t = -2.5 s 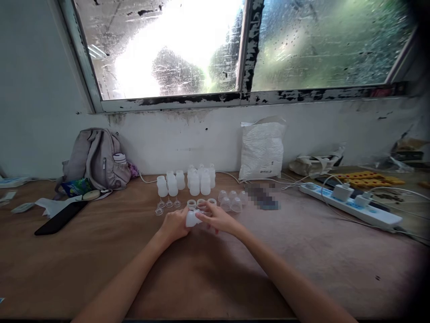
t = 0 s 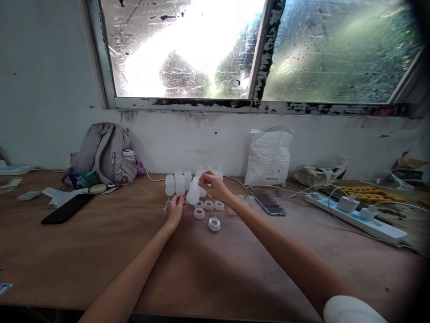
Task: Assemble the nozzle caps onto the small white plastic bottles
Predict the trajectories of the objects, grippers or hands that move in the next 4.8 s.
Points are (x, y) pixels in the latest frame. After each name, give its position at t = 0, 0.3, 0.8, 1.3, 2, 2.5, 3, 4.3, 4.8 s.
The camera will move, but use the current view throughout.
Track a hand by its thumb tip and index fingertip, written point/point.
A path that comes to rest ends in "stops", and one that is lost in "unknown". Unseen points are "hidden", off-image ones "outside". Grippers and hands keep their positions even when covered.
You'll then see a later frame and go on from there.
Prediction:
small white plastic bottle: (193, 193) (190, 185) stops
white screw collar ring: (214, 225) (214, 225) (214, 225) (214, 225) (209, 222) (207, 225) (209, 227) (207, 217) (209, 225)
left hand: (183, 196)/(186, 195) (184, 201)/(186, 195) (191, 210)/(196, 208) (193, 213)/(198, 212) (213, 229)/(214, 216) (211, 231)/(213, 218) (214, 233)/(214, 220) (213, 221)/(210, 211) (206, 213)/(208, 227)
right hand: (198, 183)/(198, 184) (193, 178)/(192, 178) (195, 180)/(191, 181) (193, 178)/(190, 178) (215, 219)/(215, 218) (212, 223)/(216, 221) (211, 223)/(216, 221) (216, 219)/(215, 215) (212, 224)/(216, 225)

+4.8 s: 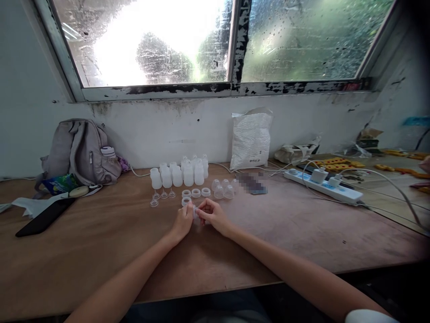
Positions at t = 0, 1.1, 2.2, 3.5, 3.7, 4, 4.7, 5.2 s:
white screw collar ring: (195, 213) (193, 214) (200, 201) stops
clear silicone nozzle: hidden (195, 214) (194, 212) (160, 200) (159, 199) (160, 199) (162, 201) (162, 201)
left hand: (191, 202)/(194, 215) (191, 200)/(194, 219) (197, 210)/(195, 203) (167, 203)/(164, 200) (166, 203)/(163, 200) (166, 200)/(163, 192) (182, 203)/(186, 201) (179, 202)/(183, 199)
right hand: (196, 211)/(201, 211) (195, 215)/(199, 212) (201, 207)/(201, 196) (203, 204)/(200, 203) (204, 205)/(200, 203) (204, 204)/(200, 202) (187, 151)/(189, 151) (181, 157)/(186, 153)

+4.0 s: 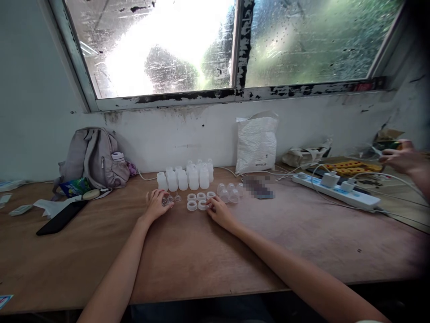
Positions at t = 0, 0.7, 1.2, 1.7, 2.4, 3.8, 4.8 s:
small white plastic bottle: hidden hidden (191, 169) (185, 154) (200, 218) (200, 216) (191, 209)
white screw collar ring: hidden hidden hidden (192, 142) (202, 199) (207, 201) (194, 193)
clear dome cap: hidden hidden hidden (193, 137) (201, 191) (207, 194) (245, 194)
left hand: (172, 203)/(170, 196) (188, 207)/(192, 205) (185, 205)/(188, 202) (185, 199)/(178, 186) (208, 217)/(206, 217) (206, 218)/(206, 218) (198, 207)/(200, 205)
right hand: (209, 208)/(206, 206) (193, 155)/(194, 155) (187, 161)/(191, 157) (188, 140)/(192, 140) (194, 187)/(195, 183) (207, 186)/(208, 183) (243, 201)/(245, 188)

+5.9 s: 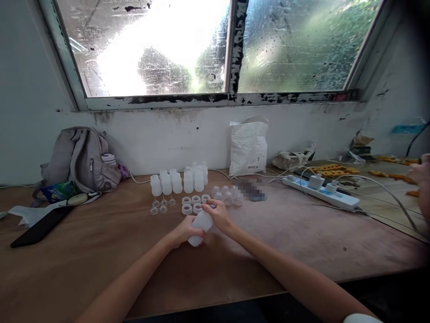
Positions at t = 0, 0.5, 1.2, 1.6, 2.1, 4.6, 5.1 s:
small white plastic bottle: (200, 230) (197, 232) (187, 215) (189, 217) (194, 221) hidden hidden
left hand: (206, 236)/(205, 229) (197, 228)/(209, 231) (190, 218)/(197, 218) (192, 221)/(199, 220) (200, 226)/(204, 224) (183, 211)/(186, 207) (184, 213)/(187, 210)
right hand: (203, 204)/(210, 212) (202, 203)/(202, 204) (203, 201)/(200, 197) (203, 201)/(200, 197) (208, 196)/(201, 194) unknown

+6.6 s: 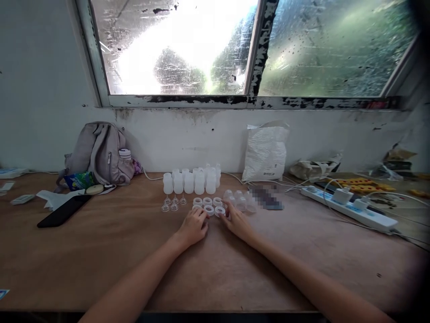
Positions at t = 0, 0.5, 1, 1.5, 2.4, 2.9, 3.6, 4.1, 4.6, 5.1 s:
white screw collar ring: (220, 212) (211, 219) (208, 227) (204, 226) (204, 224) (203, 224) (204, 222) (206, 223) (205, 222) (224, 208)
clear silicone nozzle: (220, 207) (216, 220) (212, 227) (207, 226) (207, 222) (206, 223) (207, 222) (202, 223) (201, 223) (191, 208)
left hand: (208, 225)/(211, 221) (213, 226)/(214, 213) (208, 233)/(212, 221) (205, 232)/(206, 222) (205, 229)/(206, 219) (205, 230)/(206, 220) (207, 228)/(208, 217) (210, 231)/(209, 218) (210, 232)/(208, 215) (198, 212)/(196, 207)
right hand: (222, 216)/(220, 204) (220, 223)/(220, 222) (216, 232)/(214, 228) (210, 226)/(209, 225) (206, 222)/(210, 220) (204, 222)/(207, 219) (211, 222)/(208, 218) (210, 223)/(210, 218) (207, 226)/(210, 217) (223, 212)/(219, 204)

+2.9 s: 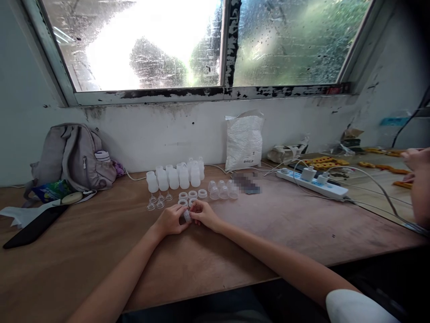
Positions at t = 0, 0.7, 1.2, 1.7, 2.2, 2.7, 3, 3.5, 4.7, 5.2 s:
white screw collar ring: (187, 216) (187, 215) (189, 214) (188, 214) (206, 198) (204, 203) (204, 203) (204, 204) (203, 201) (204, 200)
clear silicone nozzle: (189, 214) (190, 214) (186, 215) (184, 215) (174, 202) (167, 202) stops
left hand: (189, 222)/(190, 212) (190, 220)/(191, 209) (194, 222)/(193, 210) (194, 223)/(192, 207) (182, 205)/(180, 201) (170, 201)/(171, 194) (172, 205)/(172, 197) (170, 202)/(170, 195) (193, 212)/(193, 199) (190, 211)/(190, 201)
right hand: (188, 215)/(191, 211) (193, 213)/(191, 210) (193, 214)/(193, 209) (190, 217)/(193, 209) (206, 202)/(202, 195) (206, 207)/(201, 202) (205, 207)/(201, 202) (205, 207)/(200, 202) (202, 203)/(200, 198) (183, 168)/(181, 161)

